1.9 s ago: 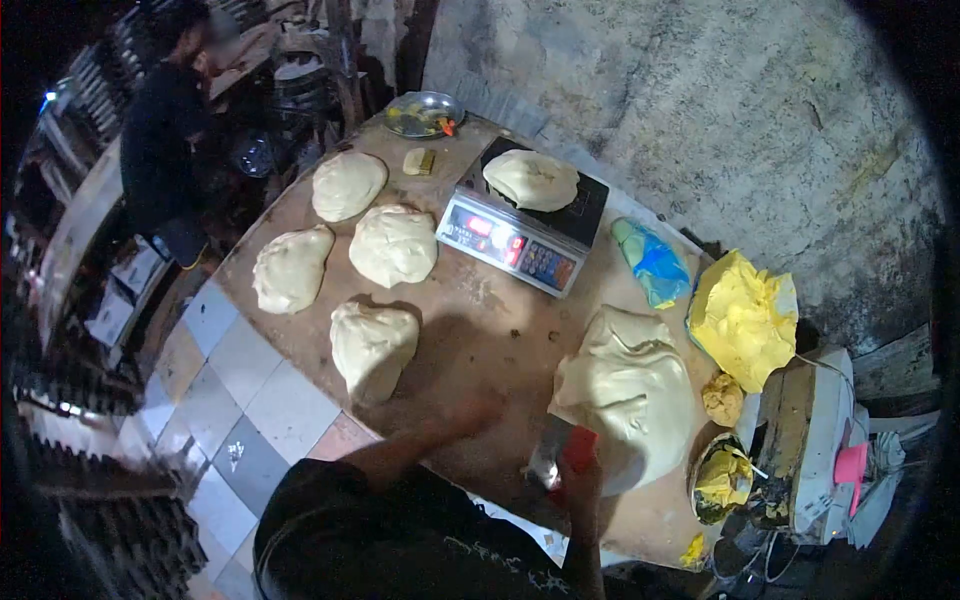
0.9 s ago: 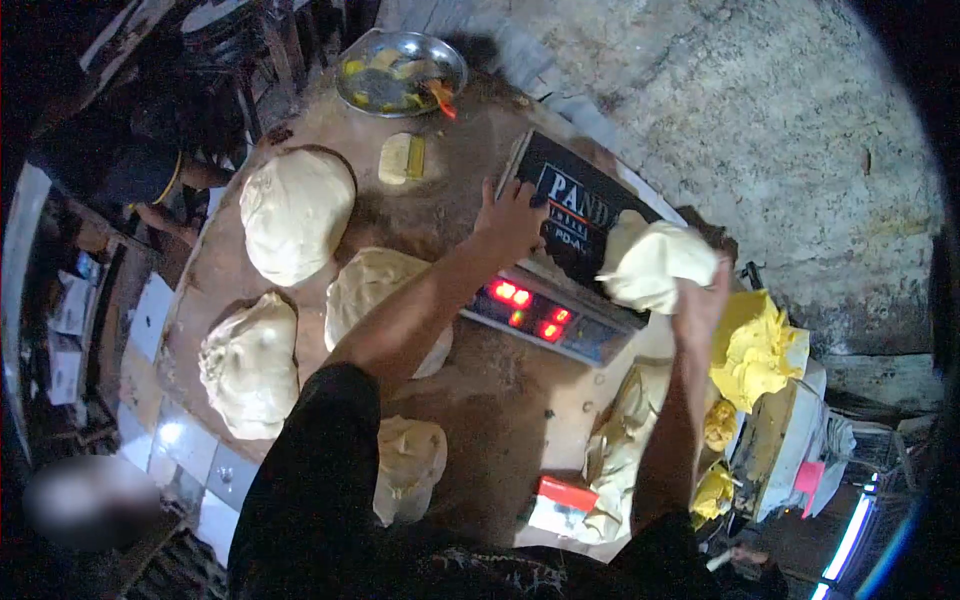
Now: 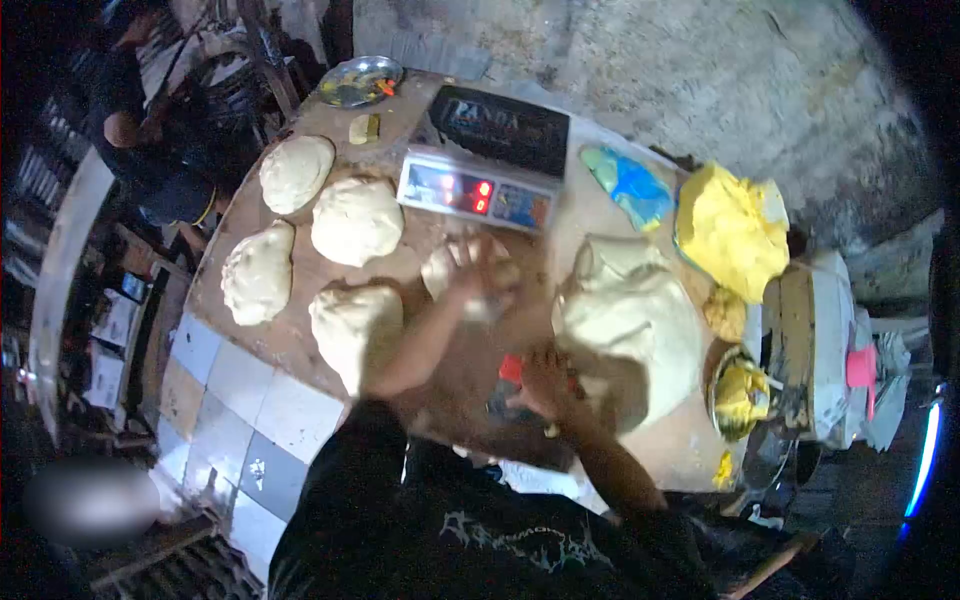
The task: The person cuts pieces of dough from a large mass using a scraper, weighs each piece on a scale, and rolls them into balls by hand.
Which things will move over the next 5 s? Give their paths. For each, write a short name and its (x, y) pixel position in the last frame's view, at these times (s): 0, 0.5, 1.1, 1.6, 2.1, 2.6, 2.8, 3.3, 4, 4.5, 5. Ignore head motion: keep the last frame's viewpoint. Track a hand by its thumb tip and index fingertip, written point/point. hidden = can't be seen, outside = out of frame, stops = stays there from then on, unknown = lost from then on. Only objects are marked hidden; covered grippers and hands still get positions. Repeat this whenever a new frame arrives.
dough scraper with orange handle: (513, 387) (652, 447) (563, 300) (592, 318) (699, 429) (604, 362) (647, 372) (678, 419) (680, 446) (631, 455) (609, 332)
ragged lump of dough: hidden hidden (565, 377) (551, 435) (559, 388) (477, 386) (495, 164) (497, 97) (485, 119) stops
left hand: (496, 263)/(495, 235) (579, 278)/(571, 264) (550, 420)/(546, 391) (535, 488)/(525, 462) (586, 386)/(584, 364) (430, 359)/(445, 342) (392, 124)/(434, 88) (512, 69)/(511, 63) (557, 357)/(550, 336) (574, 449)/(568, 424) (474, 174)/(455, 153)
right hand: (511, 388)/(528, 341) (676, 438)/(673, 415) (565, 311)/(568, 299) (590, 314)/(592, 298) (700, 421)/(716, 397) (605, 349)/(614, 341) (664, 362)/(679, 363) (694, 414)/(712, 418) (696, 444)/(704, 440) (622, 462)/(628, 442) (610, 315)/(620, 295)

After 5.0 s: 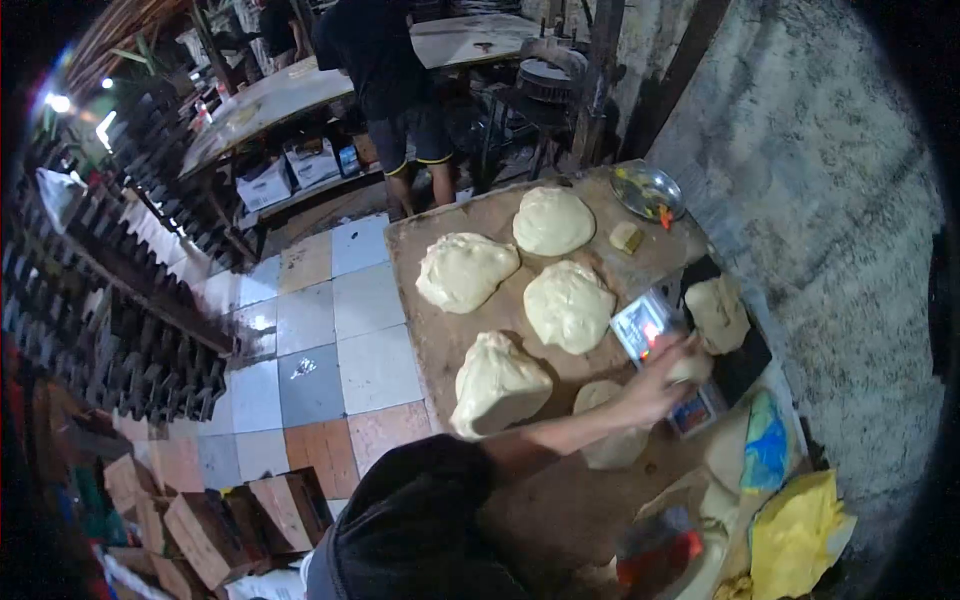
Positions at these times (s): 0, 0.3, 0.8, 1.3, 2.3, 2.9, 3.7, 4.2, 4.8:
dough scraper with orange handle: (657, 549) (656, 576) outside outside (673, 536) outside (600, 585) (673, 513) outside
left hand: (691, 379)/(692, 351) (741, 367)/(747, 324) (638, 543)/(639, 531) (580, 596)/(604, 571) (734, 329)/(741, 316) (568, 599)/(585, 573) (570, 570)/(588, 559) (749, 313)/(757, 292) outside/(589, 596)
right hand: (669, 538)/(688, 531) (670, 581)/(683, 579) outside outside (687, 529)/(696, 533) outside (608, 578)/(624, 572) (689, 508)/(697, 509) outside

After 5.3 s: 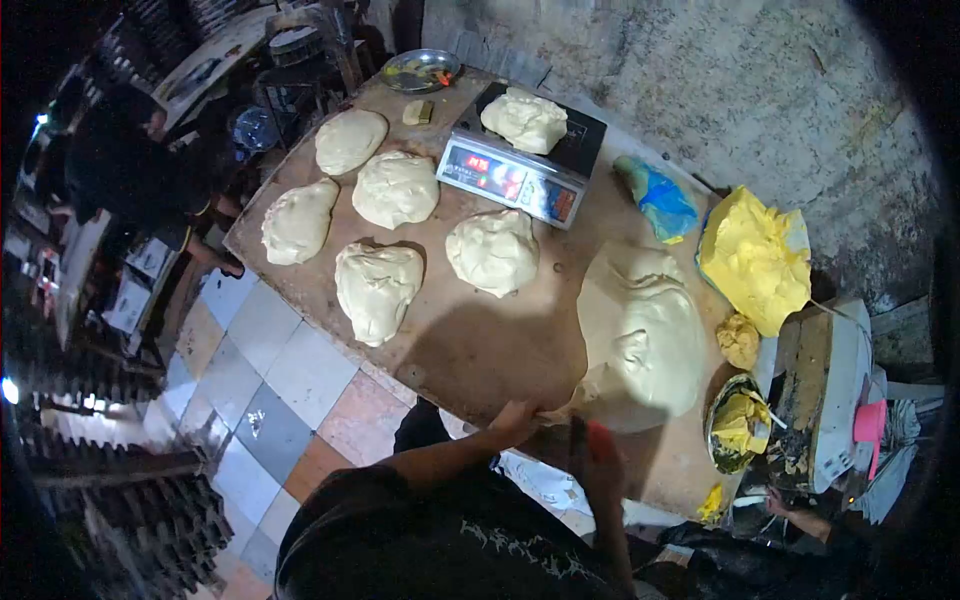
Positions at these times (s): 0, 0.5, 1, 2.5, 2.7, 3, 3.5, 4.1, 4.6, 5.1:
dough scraper with orange handle: (590, 446) (611, 303) (641, 412) (611, 366) (616, 394) (645, 469) (588, 415) (637, 314) (675, 357) (683, 471)
left hand: (545, 416)/(549, 406) (517, 89)/(501, 70) (562, 370)/(565, 356) (536, 46)/(524, 38) (538, 244)/(539, 236) (583, 415)/(591, 383) (563, 411)/(555, 397) (525, 194)/(517, 178) (515, 69)/(514, 69) (564, 416)/(560, 400)
right hand: (583, 432)/(589, 423) (622, 293)/(641, 287) (662, 406)/(674, 410) (623, 354)/(636, 354) (635, 384)/(648, 384) (660, 466)/(672, 461) (588, 419)/(597, 407) (649, 306)/(658, 308) (696, 353)/(712, 364) (706, 471)/(704, 468)

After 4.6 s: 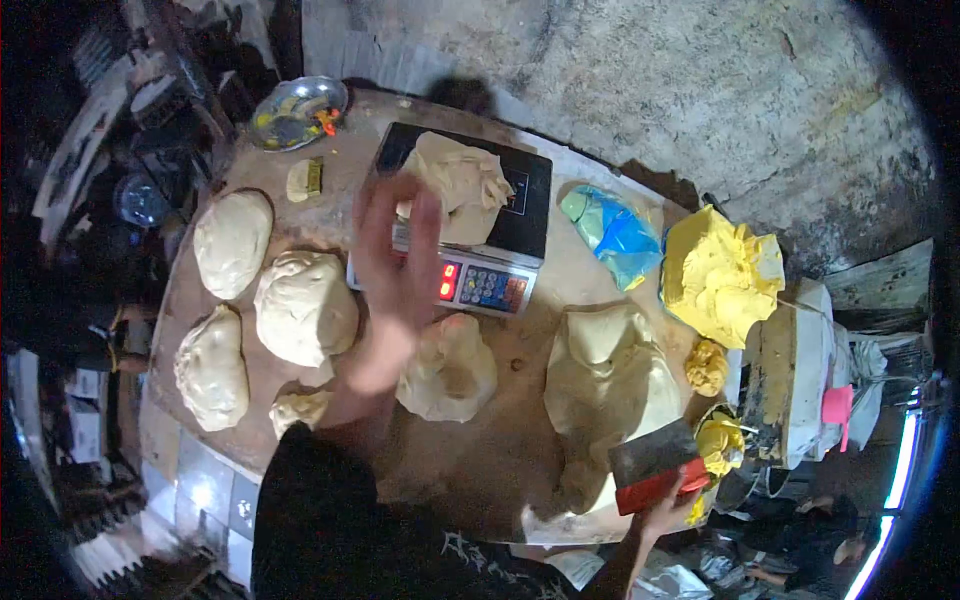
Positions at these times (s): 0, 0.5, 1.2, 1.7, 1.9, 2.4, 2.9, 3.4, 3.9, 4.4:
dough scraper with orange handle: (658, 468) (669, 527) (632, 537) (569, 427) (493, 299) (357, 148) (674, 496) (529, 378) (361, 164) (701, 499)
left hand: (445, 207)/(440, 197) (554, 516)/(547, 502) (555, 510)/(550, 504) (435, 247)/(412, 241) (417, 217)/(404, 215) (406, 306)/(411, 306) (593, 494)/(592, 484) (415, 222)/(395, 211) (378, 297)/(381, 299) (633, 451)/(634, 437)
right hand: (680, 470)/(694, 466) (689, 528)/(687, 519) (645, 531)/(653, 520) (580, 419)/(595, 394) (492, 283)/(509, 259) (367, 125)/(382, 102) (702, 500)/(722, 477) (540, 358)/(557, 339) (375, 143)/(384, 132) (730, 507)/(748, 491)

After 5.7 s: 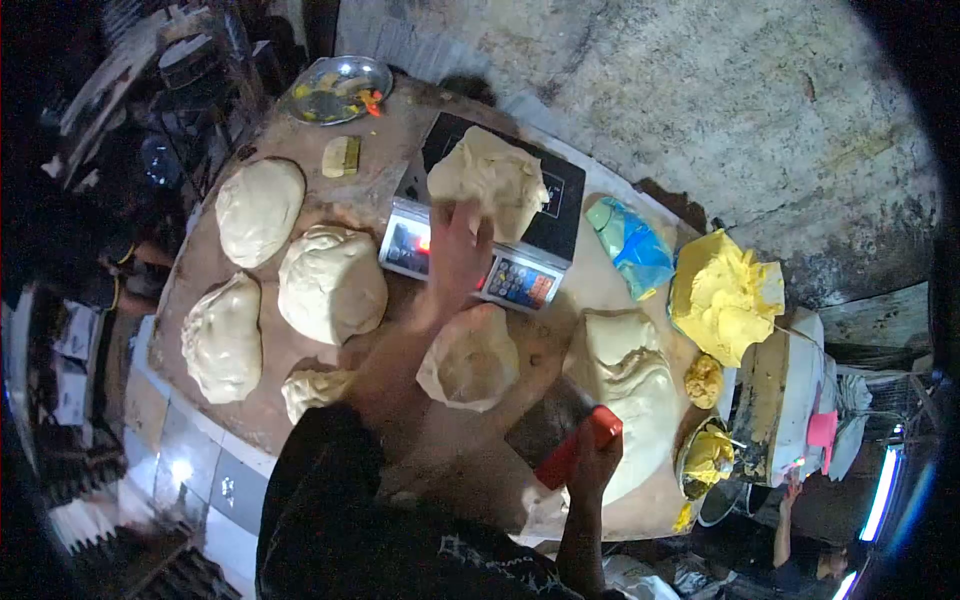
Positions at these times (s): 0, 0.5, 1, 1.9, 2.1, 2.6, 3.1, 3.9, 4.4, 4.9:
dough scraper with orange handle: (564, 435) (634, 490) (678, 471) (655, 484) stops
smooth lump of dough: (315, 393) (315, 393) (315, 393) (309, 408) (209, 372) (370, 472) (353, 393) (373, 477) (353, 406) (370, 467)
left hand: (487, 228)/(484, 215) (361, 266)/(353, 228) (508, 534)/(504, 518) (262, 386)/(252, 348) (158, 475)/(124, 414) (379, 544)/(362, 512) (318, 364)/(325, 348) (345, 594)/(338, 571) (327, 346)/(346, 352) (227, 572)/(248, 528)
right hand: (585, 424)/(594, 418) (658, 492)/(667, 485) (675, 476)/(684, 469) (246, 387)/(273, 357) (183, 503)/(154, 375) (418, 554)/(423, 530) (324, 407)/(349, 360) (383, 522)/(367, 494) (326, 435)/(339, 384) (357, 516)/(343, 492)

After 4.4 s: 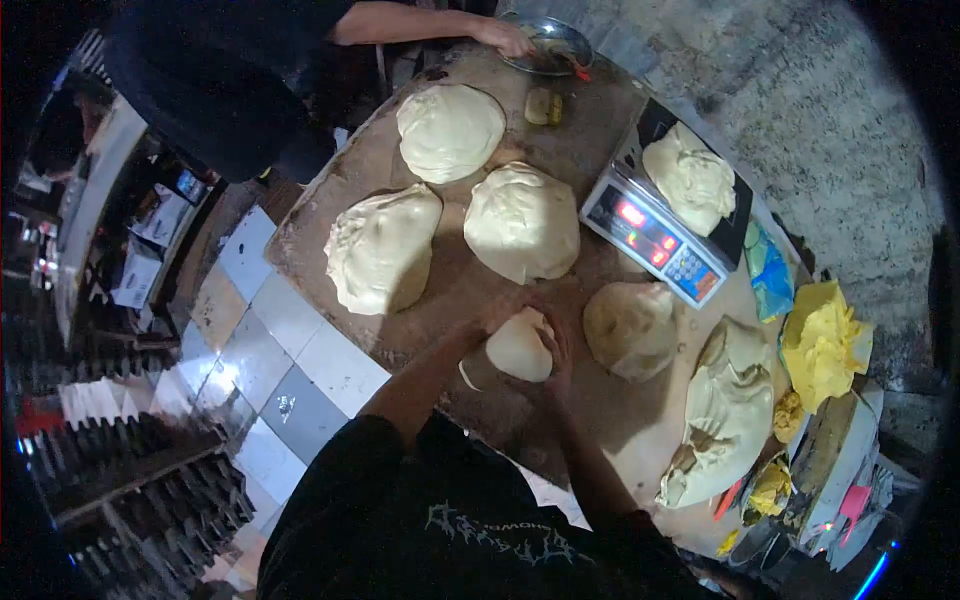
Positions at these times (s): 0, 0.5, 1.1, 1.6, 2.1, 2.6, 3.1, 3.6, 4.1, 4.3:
smooth lump of dough: (511, 349) (488, 414) (479, 337) (482, 402) (471, 354) (475, 423) (493, 363) (481, 404) (530, 391) (479, 362)
left hand: (542, 278)/(541, 291) (449, 523)/(494, 459) (479, 259)/(518, 271) (461, 519)/(475, 474) (470, 330)/(476, 308) (361, 371)/(444, 390) (535, 335)/(535, 319) (436, 387)/(443, 360) (545, 324)/(555, 309) (485, 291)/(498, 285)
right hand: (505, 370)/(541, 319) (477, 464)/(472, 436) (497, 314)/(492, 293) (492, 406)/(477, 408) (476, 363)/(504, 320) (471, 411)/(469, 402) (521, 382)/(557, 362) (505, 368)/(486, 342) (548, 407)/(558, 384) (501, 338)/(515, 310)

